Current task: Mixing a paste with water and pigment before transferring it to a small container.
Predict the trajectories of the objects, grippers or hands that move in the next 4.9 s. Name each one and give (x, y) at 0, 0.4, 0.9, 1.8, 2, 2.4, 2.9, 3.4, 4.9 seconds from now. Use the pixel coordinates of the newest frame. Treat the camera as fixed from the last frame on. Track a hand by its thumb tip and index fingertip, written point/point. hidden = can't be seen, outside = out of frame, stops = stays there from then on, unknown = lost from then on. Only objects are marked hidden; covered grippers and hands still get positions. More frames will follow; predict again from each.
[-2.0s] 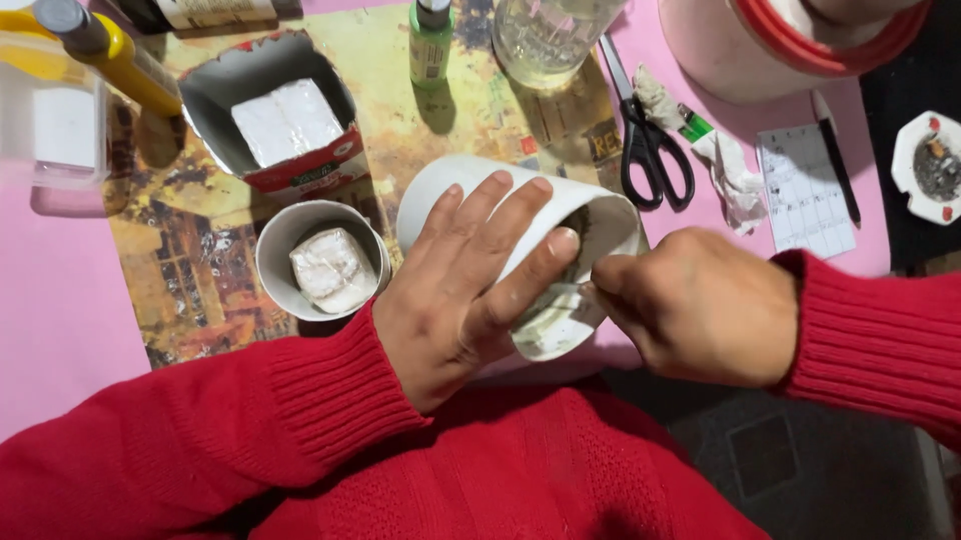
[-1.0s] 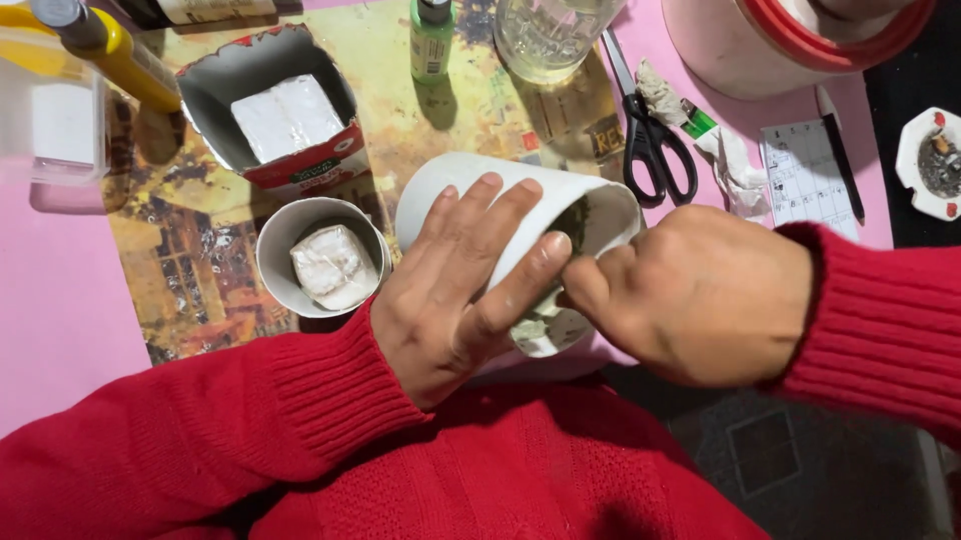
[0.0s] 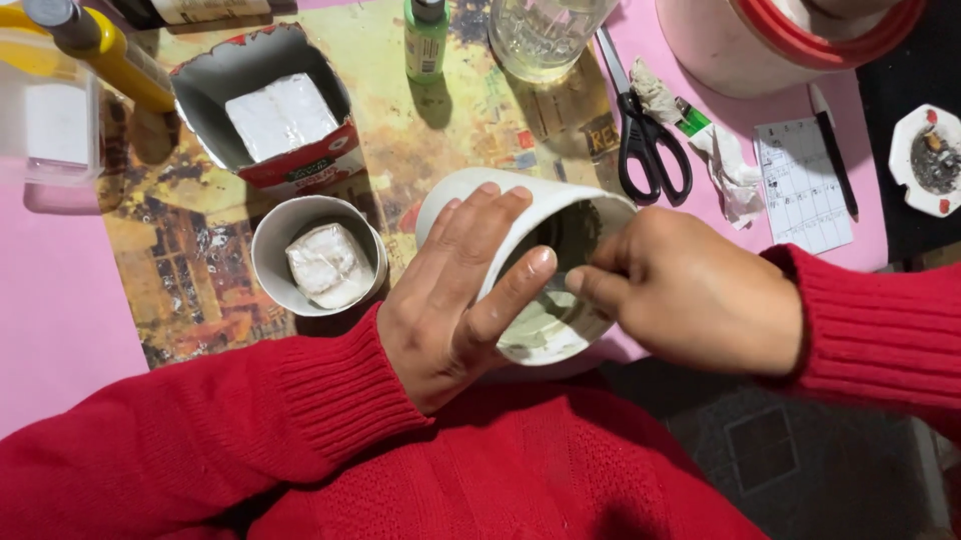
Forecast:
large white mixing tub: (536, 262) (529, 246) (528, 249) (514, 238) (514, 235) (520, 238) stops
metal spoon: (559, 282) (597, 226) (585, 270) (600, 236) (563, 286) (591, 259) (568, 265) (586, 228) (610, 277)
left hand: (525, 285)/(539, 252) (544, 302)/(546, 255) (540, 302)/(552, 252) (525, 286)/(549, 245) (521, 283)/(551, 243) (525, 281)/(551, 237) (535, 287)/(553, 230) (535, 283)/(545, 223) (538, 289)/(559, 245)
right hand: (583, 295)/(605, 314) (653, 270)/(680, 268) (610, 274)/(632, 299) (639, 257)/(665, 263) (614, 304)/(628, 298) (615, 275)/(644, 277) (627, 293)/(643, 279) (629, 262)/(647, 247) (671, 304)/(716, 321)

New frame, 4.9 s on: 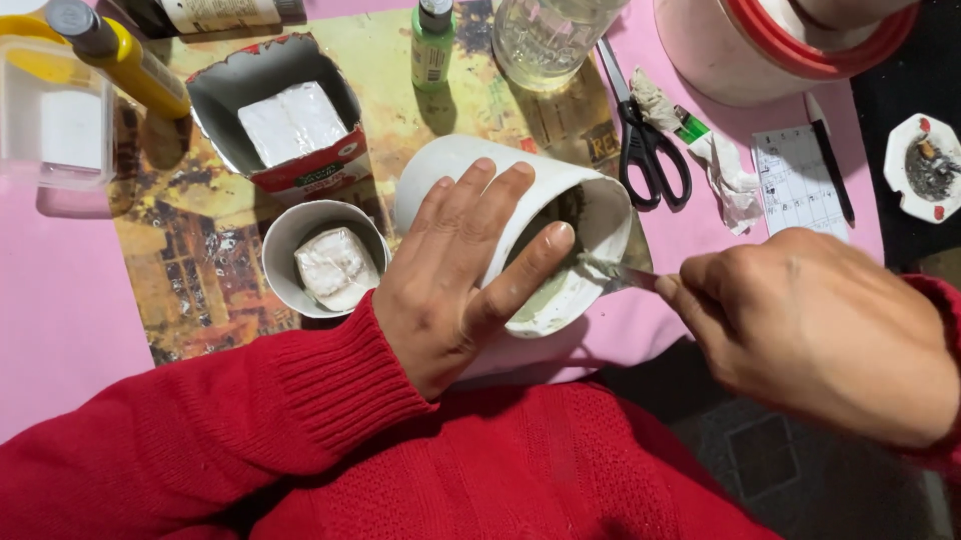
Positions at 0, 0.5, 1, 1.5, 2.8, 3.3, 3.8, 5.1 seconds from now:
large white mixing tub: (522, 233) (524, 233) (531, 229) (532, 234) (544, 259) (546, 256) (547, 269) (545, 269)
metal spoon: (613, 272) (602, 239) (602, 256) (593, 270) (616, 248) (611, 252) (573, 270) (613, 248)
left hand: (542, 280)/(563, 233) (537, 279)/(560, 233) (536, 277)/(552, 222) (566, 305)/(528, 206) (535, 351)/(483, 169) (539, 350)/(477, 162) (556, 360)/(523, 221) (564, 349)/(537, 228)
right hand: (673, 298)/(716, 315) (629, 251)/(664, 271) (660, 262)/(659, 247) (709, 301)/(684, 265) (723, 266)/(744, 299) (725, 277)/(744, 274) (659, 298)/(650, 262) (686, 294)/(684, 266)

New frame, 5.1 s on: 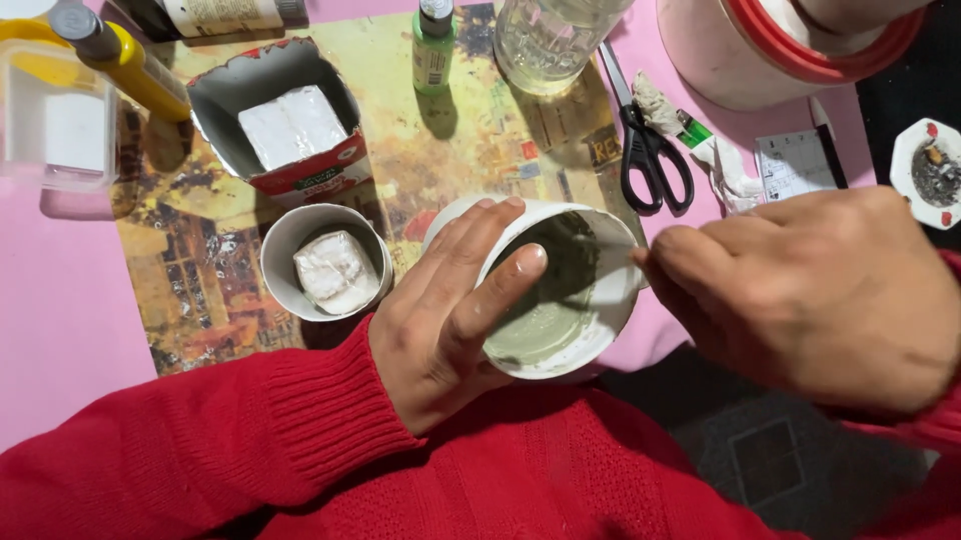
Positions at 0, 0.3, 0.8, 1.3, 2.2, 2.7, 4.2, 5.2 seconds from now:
large white mixing tub: (544, 285) (545, 282) (538, 281) (547, 229) (506, 192) (506, 192) (527, 181) (535, 149)
metal spoon: (613, 260) (605, 278) (579, 283) (600, 237) (651, 177) (649, 170) (649, 177) (662, 140)
small paper cup with white block inside: (326, 262) (326, 262) (326, 262) (326, 262) (326, 262) (339, 267) (397, 343) (397, 343)
left hand: (561, 363)/(535, 248) (565, 361)/(532, 250) (557, 349)/(542, 248) (544, 321)/(493, 146) (431, 344)/(350, 269) (394, 315)/(344, 266) (525, 301)/(464, 43) (420, 400)/(333, 246)
right hand: (685, 308)/(684, 280) (660, 316)/(651, 290) (629, 299)/(648, 284) (700, 240)/(718, 272) (752, 182)/(746, 212) (748, 175)/(742, 206) (749, 184)/(736, 216) (756, 153)/(759, 202)

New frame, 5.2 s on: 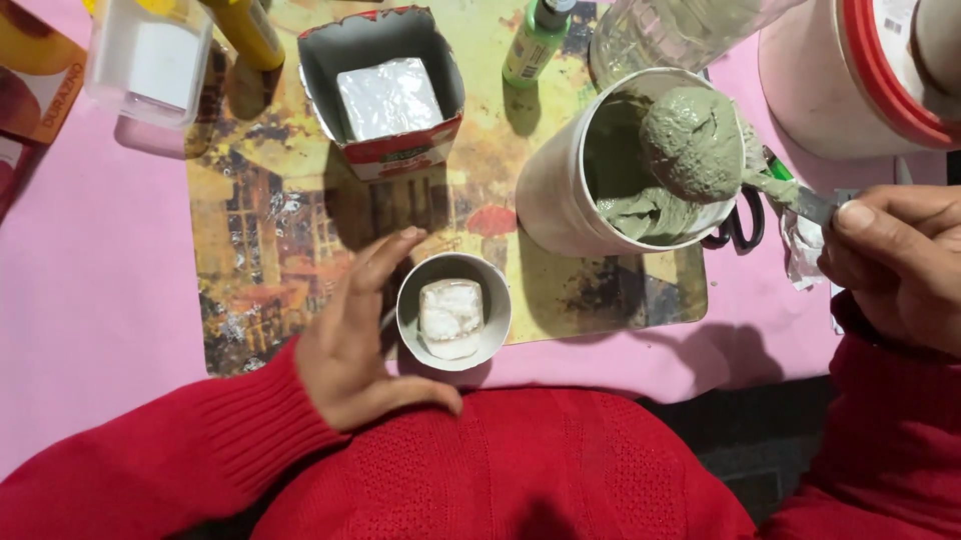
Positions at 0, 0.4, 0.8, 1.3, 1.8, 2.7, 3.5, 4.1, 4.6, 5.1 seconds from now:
metal spoon: (751, 177) (763, 200) (601, 288) (587, 300) (607, 306) (588, 313) (724, 227) (674, 192) (680, 208) (726, 184)
small paper cup with white block inside: (453, 312) (494, 303) (482, 294) (485, 296) (487, 297) (488, 310) (492, 298) stops
left hand: (462, 404)/(408, 234) (489, 348)/(474, 234) (492, 343)/(473, 235) (492, 342)/(473, 242) (494, 346)/(474, 247) (495, 351)/(470, 253) (492, 350)/(465, 230) (490, 348)/(476, 238) stops
right hand: (855, 209)/(847, 261) (873, 244)/(867, 293) (715, 299)/(714, 307) (690, 307)/(696, 306) (697, 315)/(701, 312) (686, 318)/(690, 318) (842, 270)/(839, 271) (716, 198)/(750, 194) (764, 191)/(783, 219) (844, 199)/(843, 231)

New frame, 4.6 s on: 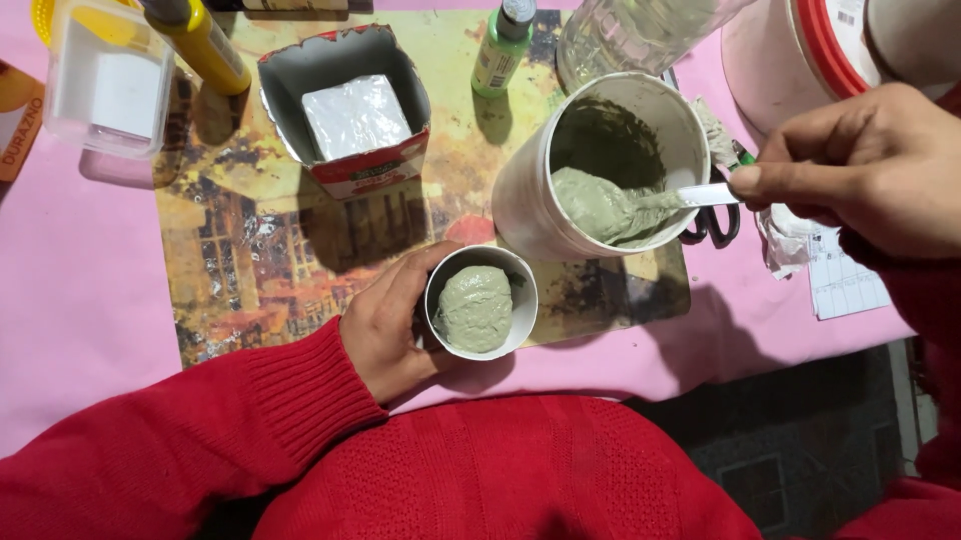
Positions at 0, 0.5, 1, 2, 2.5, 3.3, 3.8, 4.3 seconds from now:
metal spoon: (661, 202) (704, 177) (550, 299) (697, 224) (705, 157) (618, 171) (645, 162) (673, 155)
small paper cup with white block inside: (480, 301) (478, 301) (481, 299) (481, 310) (471, 310) (466, 298) (463, 308) (461, 306)
right hand: (740, 182)/(761, 208) (817, 185)/(818, 216) (649, 325)/(664, 324) (795, 251)/(791, 289) (809, 192)/(824, 216) (639, 131)/(647, 139) (695, 103)/(690, 124) (783, 125)/(748, 137)

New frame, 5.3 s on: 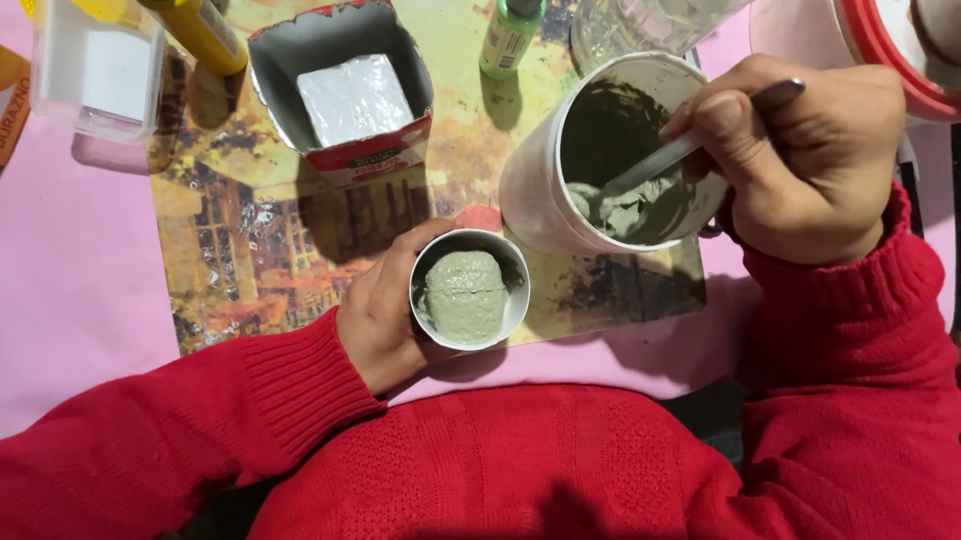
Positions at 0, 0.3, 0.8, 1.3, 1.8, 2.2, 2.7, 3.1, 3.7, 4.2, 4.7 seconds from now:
metal spoon: (668, 154) (687, 132) (735, 84) (592, 264) (583, 311) (618, 303) (627, 304) (629, 307) (594, 341) stops
right hand: (708, 93)/(688, 129) outside/(745, 73) (954, 7)/(921, 0) (819, 298)/(860, 247) (779, 389)/(704, 317) (772, 344)/(730, 312) (880, 362)/(820, 298) (893, 380)/(794, 308) (762, 475)/(681, 366) (736, 423)/(690, 372) (750, 442)/(682, 366)

